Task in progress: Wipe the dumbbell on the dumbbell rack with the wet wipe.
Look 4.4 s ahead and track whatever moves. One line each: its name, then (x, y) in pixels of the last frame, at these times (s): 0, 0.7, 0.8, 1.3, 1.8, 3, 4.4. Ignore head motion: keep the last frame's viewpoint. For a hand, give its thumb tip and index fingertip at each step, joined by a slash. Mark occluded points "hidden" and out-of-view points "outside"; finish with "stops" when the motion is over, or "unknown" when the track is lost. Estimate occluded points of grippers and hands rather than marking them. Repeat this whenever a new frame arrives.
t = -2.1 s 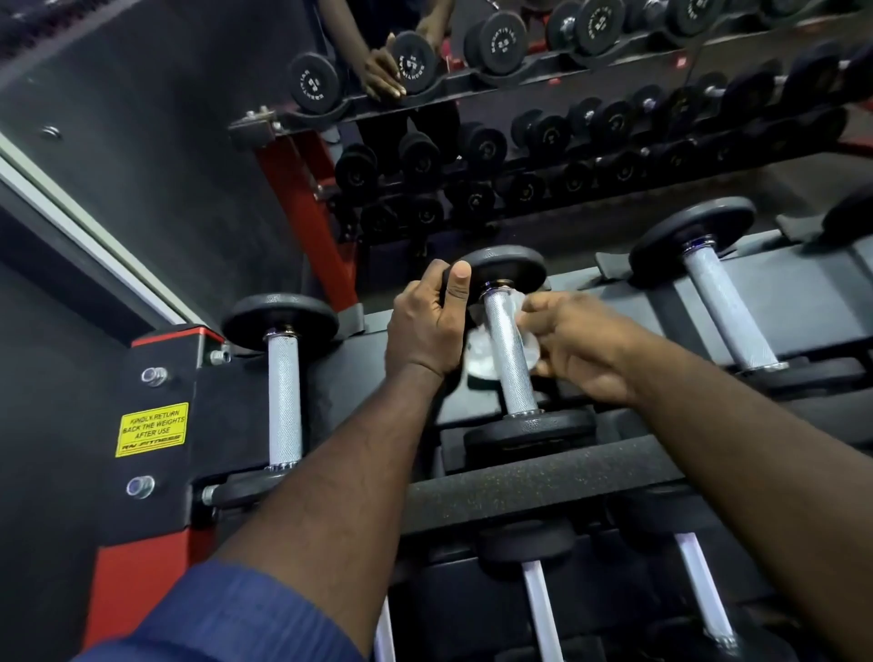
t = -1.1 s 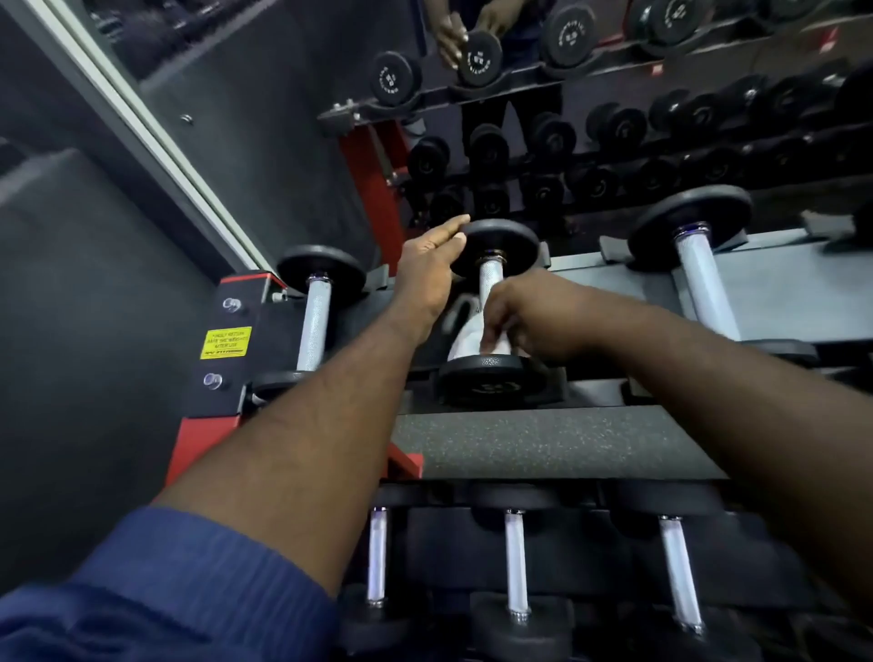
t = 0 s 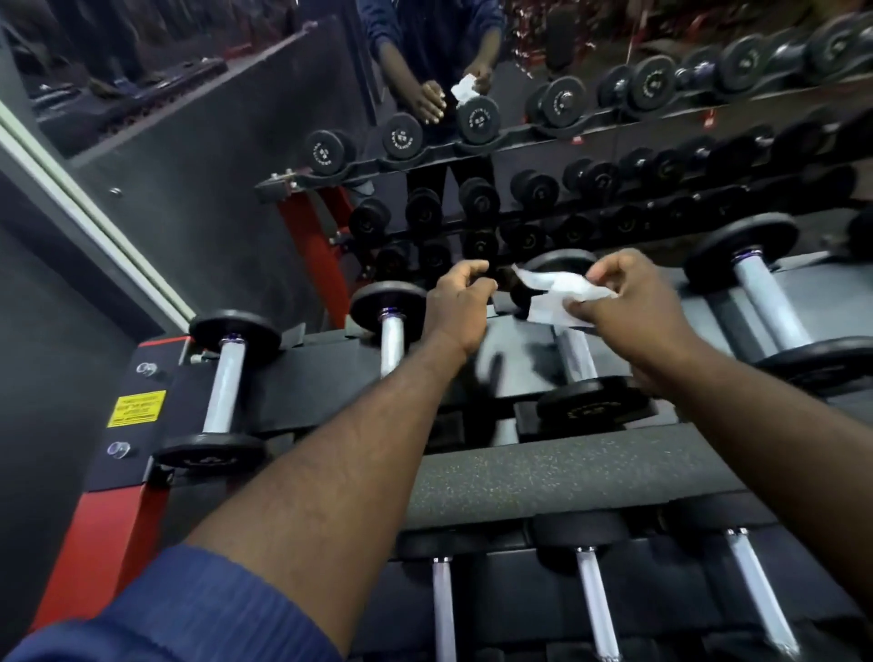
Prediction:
white wet wipe: (562, 296) (552, 300) (548, 305) (565, 288) (586, 302) (562, 304) (597, 335)
left hand: (494, 281)/(492, 269) (518, 271)/(516, 304) (521, 270)/(518, 302) (523, 265)/(518, 303) (523, 263)/(531, 299) (523, 269)/(512, 307) (522, 270)/(518, 309)
right hand: (563, 303)/(583, 281) (573, 298)/(552, 279) (562, 302)/(538, 297) (582, 291)/(564, 276) (585, 317)/(564, 307) (586, 325)/(545, 309) (590, 348)/(591, 347)

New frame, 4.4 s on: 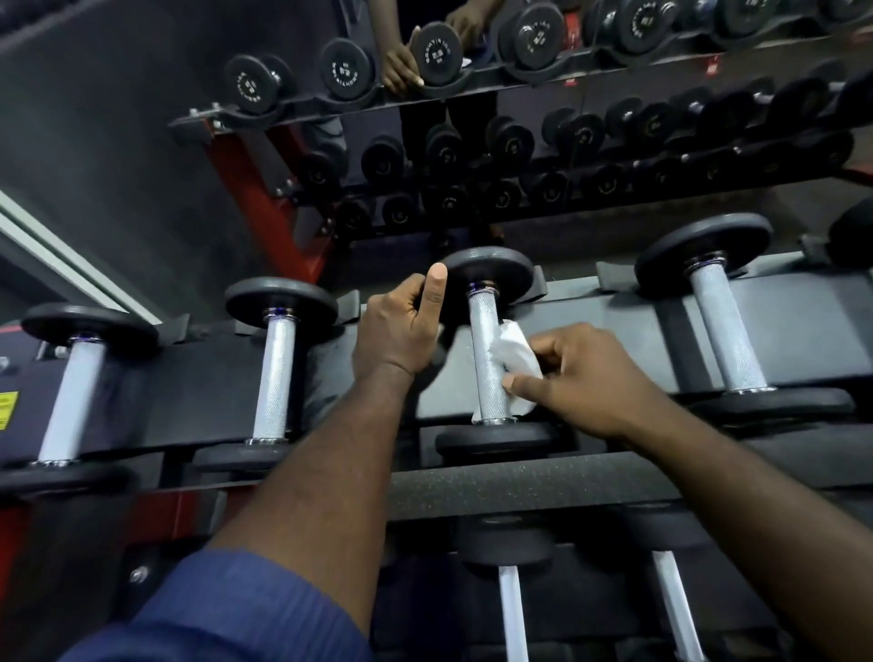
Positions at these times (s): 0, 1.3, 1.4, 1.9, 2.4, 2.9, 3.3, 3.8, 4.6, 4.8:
white wet wipe: (516, 358) (514, 321) (503, 331) (523, 381) (521, 380) (442, 422) (433, 425) (430, 424) (446, 356) (469, 383)
right hand: (505, 374)/(508, 370) (521, 335)/(498, 308) (527, 376)/(492, 353) (534, 414)/(512, 407) (532, 416)/(533, 409) (477, 413)/(454, 422) (463, 427)/(464, 407) (458, 428)/(467, 405) (495, 357)/(457, 358) (497, 360)/(452, 360)

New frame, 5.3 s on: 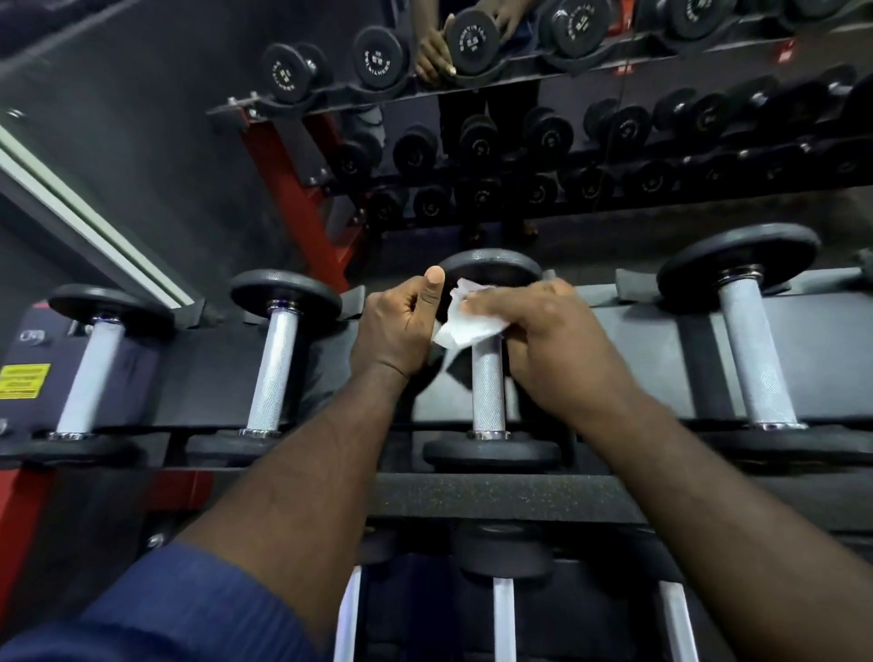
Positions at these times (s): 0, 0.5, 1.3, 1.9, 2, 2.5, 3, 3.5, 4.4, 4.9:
white wet wipe: (468, 318) (517, 315) (465, 349) (460, 423) (463, 425) (519, 417) (518, 416) (660, 371) (738, 270) (795, 277)
left hand: (431, 268)/(429, 318) (431, 267)/(431, 317) (432, 271)/(431, 314) (436, 268)/(429, 312) (435, 270)/(429, 313) (435, 267)/(432, 311) (437, 267)/(428, 320) (551, 240)/(516, 212) (700, 245)/(672, 268) (710, 244)/(672, 266)
right hand: (490, 336)/(463, 303) (504, 348)/(486, 321) (487, 366)/(459, 347) (484, 418)/(459, 417) (493, 423)/(458, 423) (564, 428)/(529, 447) (552, 428)/(529, 450) (680, 383)/(659, 368) (768, 304)/(739, 292) (799, 293)/(774, 287)

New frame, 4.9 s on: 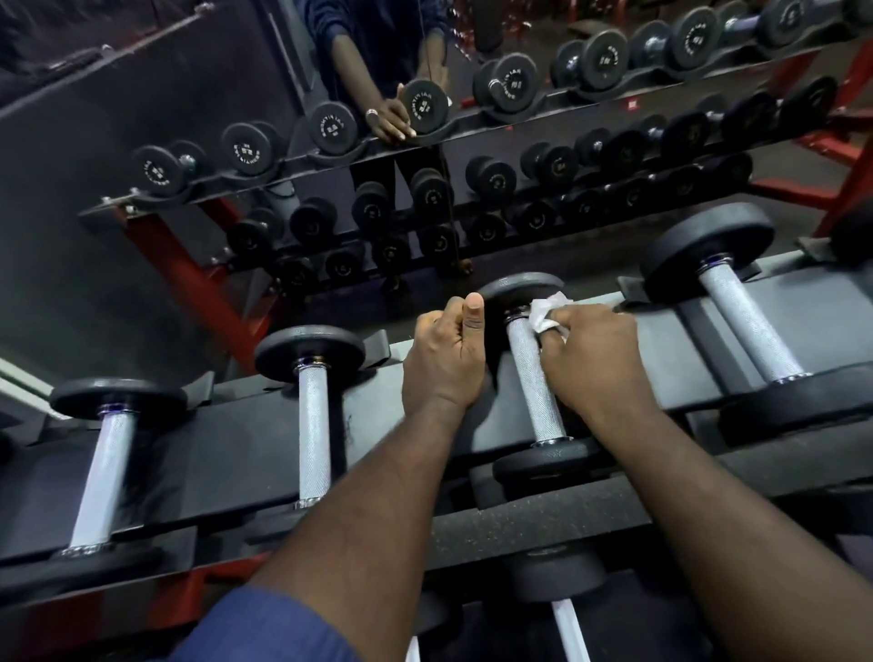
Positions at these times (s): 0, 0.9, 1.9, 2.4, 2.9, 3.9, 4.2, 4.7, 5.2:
white wet wipe: (548, 313) (545, 319) (546, 359) (551, 358) (518, 330) (560, 345) (525, 326) (526, 347) (546, 406)
left hand: (472, 297)/(471, 313) (472, 297)/(474, 317) (466, 299)/(474, 333) (464, 298)/(466, 321) (469, 296)/(474, 316) (472, 296)/(473, 321) (467, 296)/(472, 318) (463, 298)/(467, 320) (465, 298)/(468, 325)
right hand: (552, 325)/(539, 322) (558, 336)/(558, 355) (543, 320)/(520, 334) (544, 324)/(519, 338) (524, 354)/(506, 333) (571, 340)/(541, 340) (550, 335)/(530, 322) (542, 369)/(530, 360) (562, 409)/(547, 409)

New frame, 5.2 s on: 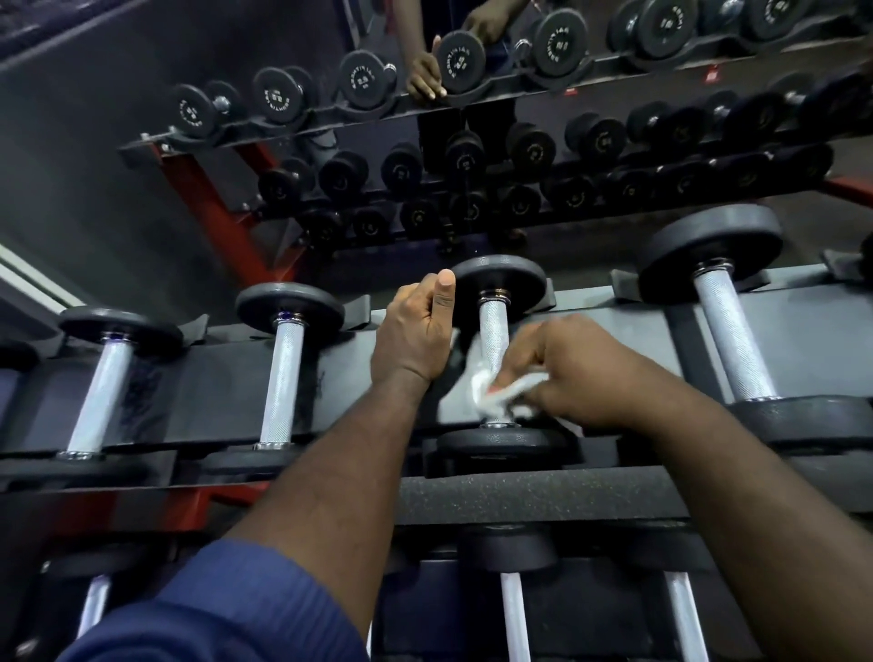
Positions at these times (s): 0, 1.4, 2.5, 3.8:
white wet wipe: (496, 392) (503, 353) (484, 304) (497, 392)
right hand: (515, 397)/(495, 394) (512, 345)/(483, 348) (465, 360)/(475, 345) (537, 421)/(490, 403)

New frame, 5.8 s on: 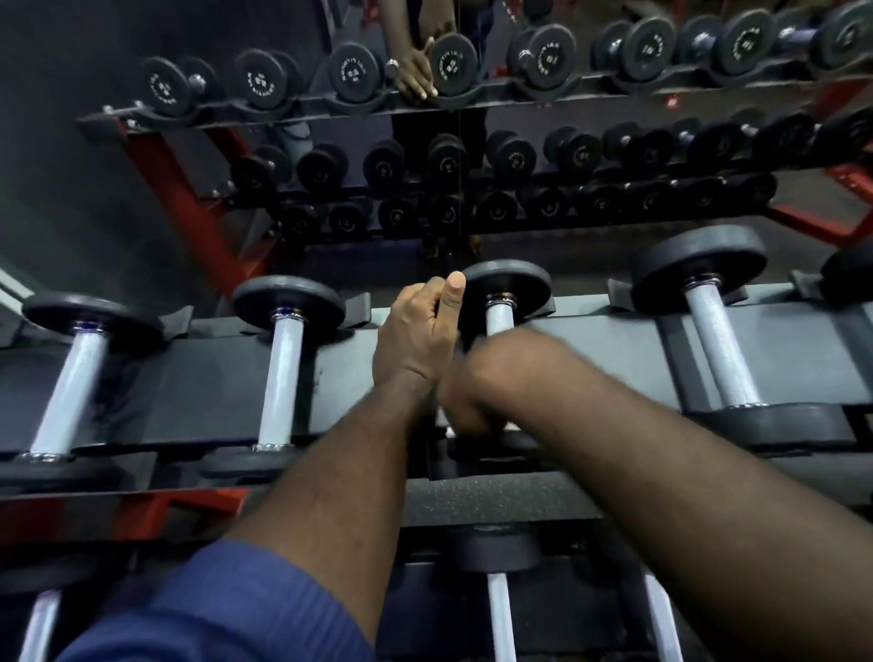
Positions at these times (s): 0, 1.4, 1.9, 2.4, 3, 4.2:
white wet wipe: (452, 431) (511, 399) (738, 412) (782, 266) (735, 285) (739, 301)
left hand: (445, 290)/(443, 325) (456, 275)/(461, 292) (677, 262)/(646, 238) (680, 260)/(649, 258) (680, 258)/(639, 248) (692, 256)/(647, 249)
right hand: (457, 393)/(467, 403) (564, 417)/(519, 426) (729, 394)/(741, 393) (792, 290)/(779, 272) (755, 301)/(741, 280) (732, 290)/(730, 297)

